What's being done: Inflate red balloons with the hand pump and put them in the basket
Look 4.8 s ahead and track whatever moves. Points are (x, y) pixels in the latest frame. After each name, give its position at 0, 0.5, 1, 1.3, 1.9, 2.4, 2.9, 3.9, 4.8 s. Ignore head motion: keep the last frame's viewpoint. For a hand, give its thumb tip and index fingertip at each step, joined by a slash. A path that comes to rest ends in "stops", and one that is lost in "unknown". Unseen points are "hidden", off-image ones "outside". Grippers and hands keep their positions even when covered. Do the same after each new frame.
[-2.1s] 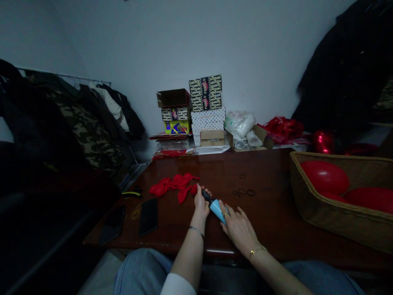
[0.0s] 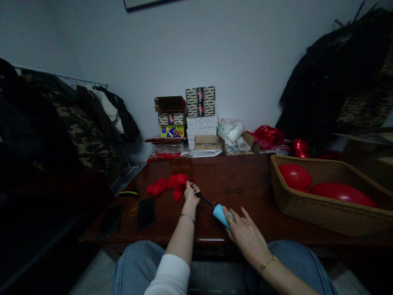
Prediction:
blue hand pump: (219, 212) (211, 205) (214, 209) (220, 215) (213, 208) (212, 208) (218, 212) (215, 209) (213, 206)
red balloon: (181, 179) (189, 180) (183, 180) (180, 179) (187, 183) (183, 180) (179, 180) (182, 180) (185, 178)
left hand: (188, 180)/(191, 184) (197, 183)/(200, 188) (192, 182)/(194, 186) (187, 179)/(190, 184) (196, 185)/(198, 190) (191, 181)/(193, 186) (187, 178)/(191, 184) (192, 181)/(195, 185) (195, 183)/(197, 182)
right hand: (230, 227)/(223, 208) (223, 217)/(216, 201) (226, 222)/(219, 205) (232, 230)/(225, 212) (225, 220)/(218, 204) (222, 220)/(218, 204) (230, 225)/(224, 208) (225, 223)/(221, 205) (222, 219)/(218, 203)

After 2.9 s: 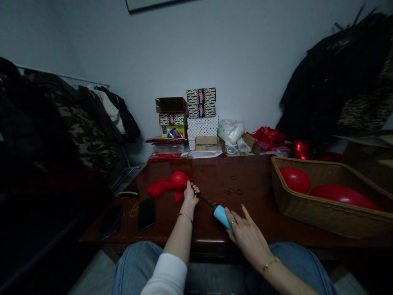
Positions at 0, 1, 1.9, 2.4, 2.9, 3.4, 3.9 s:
red balloon: (180, 180) (183, 180) (186, 178) (184, 180) (189, 178) (184, 181) (183, 180)
left hand: (188, 179)/(192, 184) (193, 182)/(196, 186) (196, 183)/(198, 183) (192, 182)/(194, 186) (194, 183)/(199, 186) (190, 183)/(194, 187) (190, 181)/(195, 185)
right hand: (231, 226)/(225, 209) (226, 224)/(222, 206) (223, 220)/(219, 204) (227, 225)/(222, 207) (224, 219)/(221, 203) (223, 222)/(218, 206) (230, 226)/(225, 208)

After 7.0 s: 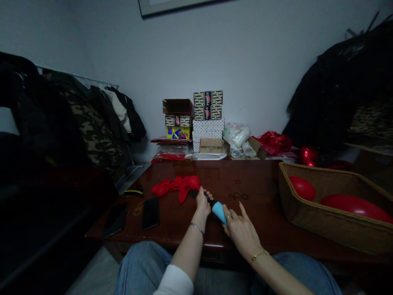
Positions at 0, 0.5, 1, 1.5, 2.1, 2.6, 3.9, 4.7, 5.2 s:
blue hand pump: (217, 209) (221, 216) (225, 215) (218, 209) (229, 221) (219, 206) (217, 209) (229, 219) (216, 209)
left hand: (202, 185)/(205, 191) (197, 185)/(200, 188) (197, 183)/(201, 189) (199, 184)/(203, 191) (192, 182)/(196, 187) (206, 184)/(208, 189) (202, 186)/(204, 191) stops
right hand: (227, 222)/(224, 206) (232, 230)/(227, 213) (236, 229)/(231, 212) (226, 222)/(224, 206) (240, 237)/(234, 217) (228, 219)/(225, 204) (227, 223)/(224, 206) (240, 234)/(234, 215) (226, 222)/(222, 206)

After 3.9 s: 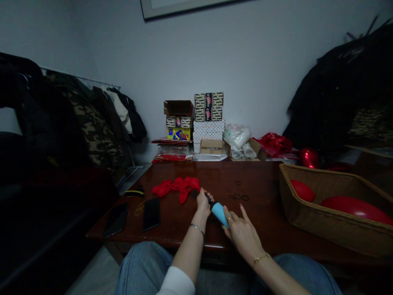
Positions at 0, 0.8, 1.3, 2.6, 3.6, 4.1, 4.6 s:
blue hand pump: (217, 210) (229, 220) (216, 210) (215, 210) (220, 215) (218, 216) (227, 223)
red balloon: (194, 184) (191, 182) (191, 184) (191, 184) (191, 184) (187, 183) (184, 183)
left hand: (203, 187)/(205, 192) (200, 186)/(202, 190) (201, 187)/(203, 191) (200, 188)/(202, 191) (200, 189)/(202, 192) (196, 186)/(198, 191) (194, 186)/(196, 190)
right hand: (227, 223)/(224, 207) (240, 234)/(234, 216) (226, 223)/(223, 207) (225, 222)/(221, 207) (230, 227)/(225, 211) (228, 230)/(223, 213) (238, 238)/(232, 219)

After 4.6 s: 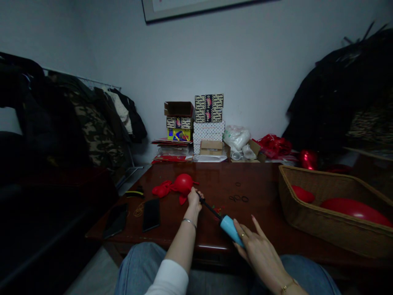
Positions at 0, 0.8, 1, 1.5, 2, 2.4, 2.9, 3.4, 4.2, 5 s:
blue hand pump: (227, 224) (219, 216) (226, 224) (224, 219) (219, 215) (231, 225) (222, 214) (216, 209) (223, 217) (222, 219)
red balloon: (184, 184) (188, 183) (184, 183) (193, 183) (194, 184) (185, 181) (194, 181) (192, 181) (185, 181) (182, 182)
left hand: (195, 187)/(196, 190) (198, 188)/(199, 191) (194, 186)/(195, 189) (202, 189)/(203, 193) (203, 190)/(204, 193) (197, 185)/(197, 187) (205, 188)/(206, 191) (201, 186)/(202, 189) (197, 185)/(198, 188) (194, 185)/(196, 189)
right hand: (238, 239)/(233, 219) (228, 230)/(224, 213) (238, 240)/(232, 220) (234, 232)/(229, 215) (229, 230)/(226, 212) (243, 242)/(237, 221) (231, 226)/(228, 210) (225, 222)/(222, 207) (234, 231)/(229, 213) (233, 235)/(228, 216)

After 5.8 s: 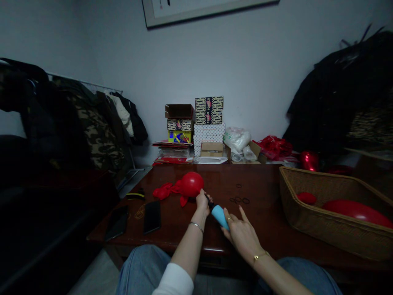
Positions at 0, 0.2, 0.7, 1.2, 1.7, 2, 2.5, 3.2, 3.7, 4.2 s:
blue hand pump: (217, 212) (215, 213) (225, 226) (223, 220) (216, 213) (224, 220) (227, 223) (219, 217) (230, 227) (218, 211)
red balloon: (192, 184) (191, 185) (182, 185) (188, 186) (190, 186) (187, 184) (188, 184) (188, 186) (187, 184) (194, 182)
left hand: (202, 188)/(204, 193) (201, 190)/(203, 194) (194, 187)/(196, 191) (198, 190)/(200, 192) (202, 190)/(204, 194) (198, 188)/(200, 192) (200, 188)/(202, 193) (199, 189)/(201, 193) (196, 187)/(198, 190) (205, 188)/(207, 193)
right hand: (226, 225)/(224, 210) (223, 225)/(222, 210) (237, 242)/(232, 221) (232, 233)/(228, 216) (225, 226)/(222, 210) (234, 236)/(230, 217) (236, 239)/(233, 219) (228, 232)/(225, 215) (241, 244)/(236, 223) (227, 224)/(224, 209)

